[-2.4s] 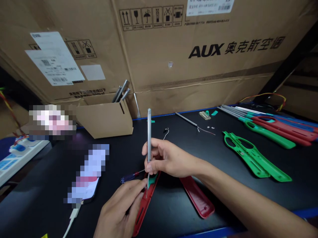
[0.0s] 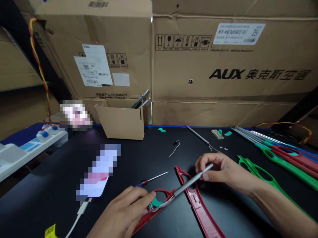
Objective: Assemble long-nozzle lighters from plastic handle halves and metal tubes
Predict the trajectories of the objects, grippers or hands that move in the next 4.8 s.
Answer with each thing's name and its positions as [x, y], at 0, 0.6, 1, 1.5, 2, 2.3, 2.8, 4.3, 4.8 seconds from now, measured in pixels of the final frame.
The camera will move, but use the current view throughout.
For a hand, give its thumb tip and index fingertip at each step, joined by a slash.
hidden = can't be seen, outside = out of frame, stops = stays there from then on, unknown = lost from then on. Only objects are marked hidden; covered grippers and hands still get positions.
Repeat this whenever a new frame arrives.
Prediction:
silver metal nozzle tube with wires: [194, 179] [191, 189] [187, 178] [188, 181] [191, 180] [191, 180] [192, 180] [191, 182] [190, 182]
left hand: [145, 211]/[163, 197] [143, 208]/[158, 197] [142, 208]/[158, 200] [138, 209]/[157, 200] [140, 209]/[159, 198] [139, 208]/[160, 198] [140, 207]/[158, 205] [146, 208]/[155, 212] [147, 208]/[155, 211]
right hand: [202, 177]/[203, 173] [199, 193]/[192, 194] [165, 196]/[167, 201] [168, 202]/[173, 206] [172, 199]/[177, 205] [173, 198]/[177, 202] [173, 200]/[177, 204] [167, 199]/[171, 211] [171, 200]/[164, 210]

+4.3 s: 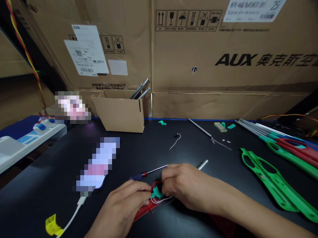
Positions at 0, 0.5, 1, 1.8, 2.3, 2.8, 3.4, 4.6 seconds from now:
red handle half with green trigger: [146, 206] [146, 206] [150, 199] [151, 195] [152, 195] [152, 196] [147, 195] [149, 193]
empty red handle half: [218, 219] [218, 219] [218, 219] [227, 196] [239, 197] [244, 196] stops
left hand: [146, 200]/[154, 203] [146, 200]/[154, 202] [151, 193]/[160, 198] [148, 193]/[159, 194] [154, 195]/[162, 195] [163, 208]/[158, 190] [155, 199]/[159, 189] [168, 189]/[173, 184]
right hand: [167, 191]/[171, 202] [172, 192]/[164, 202] [197, 182]/[187, 180] [212, 188]/[200, 184] [193, 177]/[184, 179] [192, 172]/[183, 175] [193, 173]/[183, 177] [188, 178]/[181, 182]

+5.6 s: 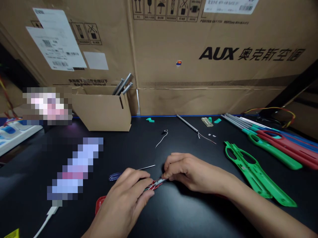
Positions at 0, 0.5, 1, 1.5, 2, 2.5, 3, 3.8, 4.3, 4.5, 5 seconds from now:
left hand: [150, 190]/[156, 185] [149, 190]/[158, 186] [149, 189]/[158, 189] [136, 200]/[144, 191] [137, 196]/[144, 200] [137, 197]/[145, 198] [138, 201]/[145, 199] [140, 197]/[145, 198] [136, 201]/[145, 200] [134, 201]/[146, 201] [136, 198]/[145, 206]
right hand: [171, 176]/[163, 183] [172, 177]/[163, 186] [160, 182]/[159, 191] [165, 180]/[170, 190] [163, 182]/[154, 190] [163, 183]/[154, 194] [150, 192]/[158, 195] [153, 197]/[153, 195] [155, 189]/[153, 194] [152, 189]/[152, 194] [151, 189]/[152, 194]

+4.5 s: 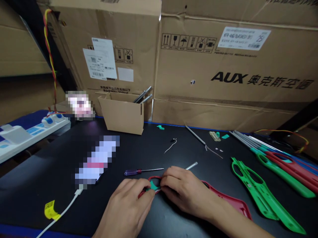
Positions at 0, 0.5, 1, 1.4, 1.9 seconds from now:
left hand: [147, 194]/[156, 196] [149, 192]/[156, 200] [149, 190]/[153, 201] [148, 188]/[153, 201] [142, 199]/[155, 202]

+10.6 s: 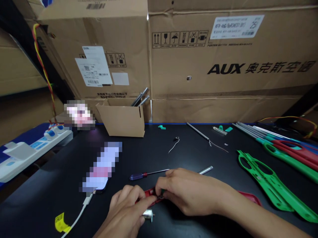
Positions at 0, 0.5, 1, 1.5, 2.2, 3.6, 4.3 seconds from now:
silver metal nozzle tube with wires: [195, 176] [196, 176] [192, 174] [191, 172] [191, 171] stops
red handle half with green trigger: [144, 198] [144, 196] [142, 195] [142, 193] [142, 192] stops
small translucent gas cartridge: [146, 214] [146, 210] [143, 205] [145, 201] [146, 200] [148, 199] [149, 198]
left hand: [138, 218]/[156, 203] [140, 215]/[156, 201] [142, 207]/[152, 196] [144, 205]/[149, 192] [147, 202]/[151, 192] [148, 200]/[154, 187] [148, 202]/[154, 187]

